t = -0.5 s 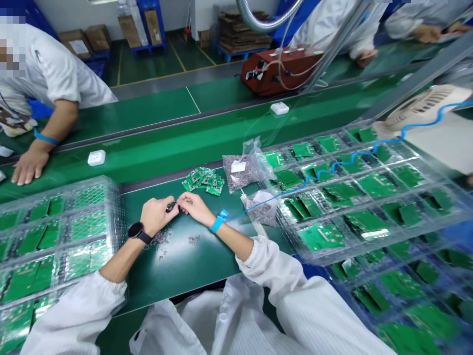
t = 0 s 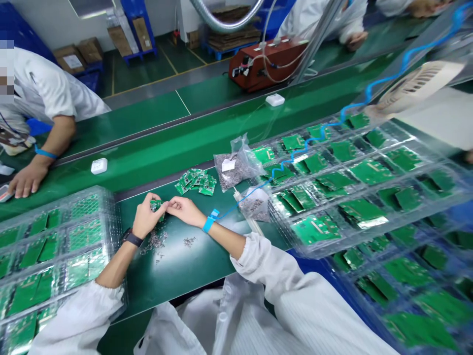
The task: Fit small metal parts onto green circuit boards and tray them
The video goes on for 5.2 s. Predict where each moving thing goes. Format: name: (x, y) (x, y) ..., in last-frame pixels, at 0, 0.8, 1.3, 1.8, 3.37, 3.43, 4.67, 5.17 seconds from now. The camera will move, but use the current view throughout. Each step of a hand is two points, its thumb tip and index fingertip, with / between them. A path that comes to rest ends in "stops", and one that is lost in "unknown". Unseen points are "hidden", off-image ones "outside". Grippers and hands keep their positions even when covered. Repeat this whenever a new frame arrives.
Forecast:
green circuit board with metal parts: (156, 206) (165, 176) (181, 173) hidden (191, 179) (193, 178) (80, 210) (90, 216)
left hand: (168, 203)/(160, 202) (171, 183)/(169, 165) (189, 182)/(186, 169) unknown
right hand: (165, 209)/(168, 209) (164, 216)/(165, 217) (164, 215)/(164, 218) (165, 216)/(164, 219) (164, 218)/(163, 222) (165, 218)/(164, 221) (169, 219)/(166, 224) (169, 220)/(167, 224)

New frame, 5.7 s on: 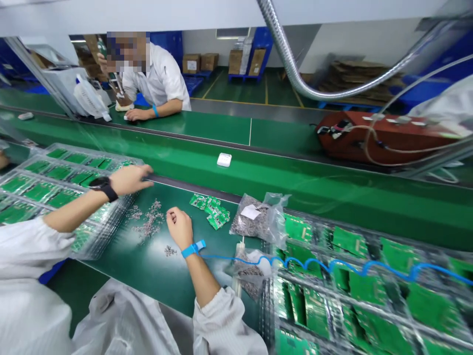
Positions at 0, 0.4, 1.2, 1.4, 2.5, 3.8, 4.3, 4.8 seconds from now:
small stack of green circuit boards: (200, 201) (203, 202) (206, 203) (206, 207) (199, 207) (118, 207) hidden hidden
small stack of green circuit boards: (218, 217) (218, 217) (218, 217) (218, 217) (218, 217) (218, 217) (226, 213) (188, 199)
left hand: (156, 183)/(153, 172) (194, 210)/(202, 196) (207, 211)/(201, 196) (207, 213)/(201, 201) (202, 216)/(194, 201) (130, 206)/(132, 197) (226, 219)/(224, 204) (188, 206)/(187, 179)

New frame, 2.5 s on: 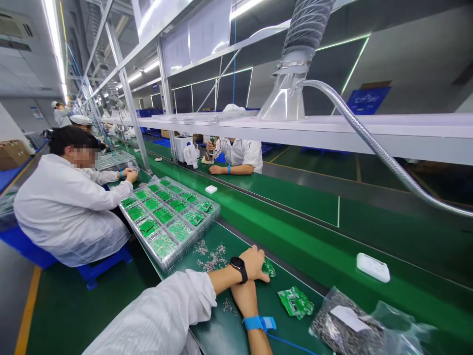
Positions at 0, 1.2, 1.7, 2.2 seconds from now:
small stack of green circuit boards: (268, 268) (205, 231) hidden hidden
small stack of green circuit boards: (296, 302) (296, 302) (303, 293) (267, 252)
left hand: (269, 280)/(261, 258) (211, 234)/(212, 227) (304, 302)/(301, 280) (265, 260)/(269, 233)

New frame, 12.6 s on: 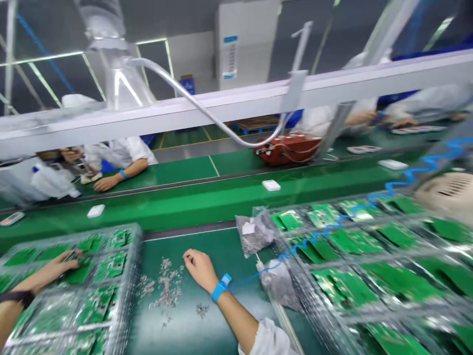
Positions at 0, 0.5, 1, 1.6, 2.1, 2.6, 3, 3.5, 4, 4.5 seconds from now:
thick stack of green circuit boards: hidden (88, 264) (71, 256) (93, 248) (99, 248) (97, 248) (97, 248) (95, 246) (91, 246) (187, 262)
right hand: (188, 258)/(183, 260) (188, 261)/(185, 264) (187, 263)/(186, 266) (188, 265)/(189, 267) (188, 265)/(188, 267) (188, 264)/(188, 267) (188, 264)/(189, 267) (187, 264)/(187, 267) (186, 263)/(186, 267) (176, 276)/(191, 240)

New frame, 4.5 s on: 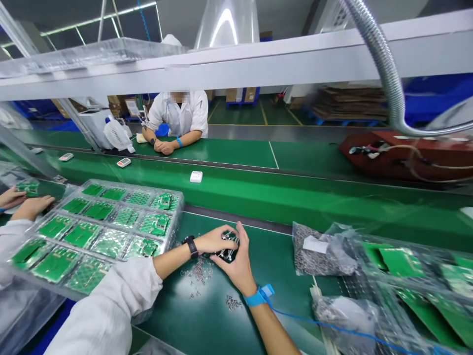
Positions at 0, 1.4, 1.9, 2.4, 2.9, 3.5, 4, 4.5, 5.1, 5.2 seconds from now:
thick stack of green circuit boards: (228, 247) (233, 244) (234, 246) (240, 253) (247, 253) (242, 254) (228, 234) (230, 244) stops
left hand: (239, 247)/(240, 235) (243, 236)/(241, 236) (243, 234)/(242, 240) (252, 261)/(255, 236) (247, 265)/(265, 249) (242, 253)/(248, 262) (239, 232)/(240, 222) (241, 234)/(239, 235) (236, 228)/(237, 232) (235, 229)/(236, 232)
right hand: (213, 254)/(240, 228) (224, 243)/(238, 224) (227, 243)/(237, 227) (227, 264)/(244, 239) (232, 274)/(256, 260) (233, 261)/(239, 251) (231, 251)/(249, 234) (223, 249)/(233, 227) (225, 250)/(233, 230) (223, 250)/(230, 230)

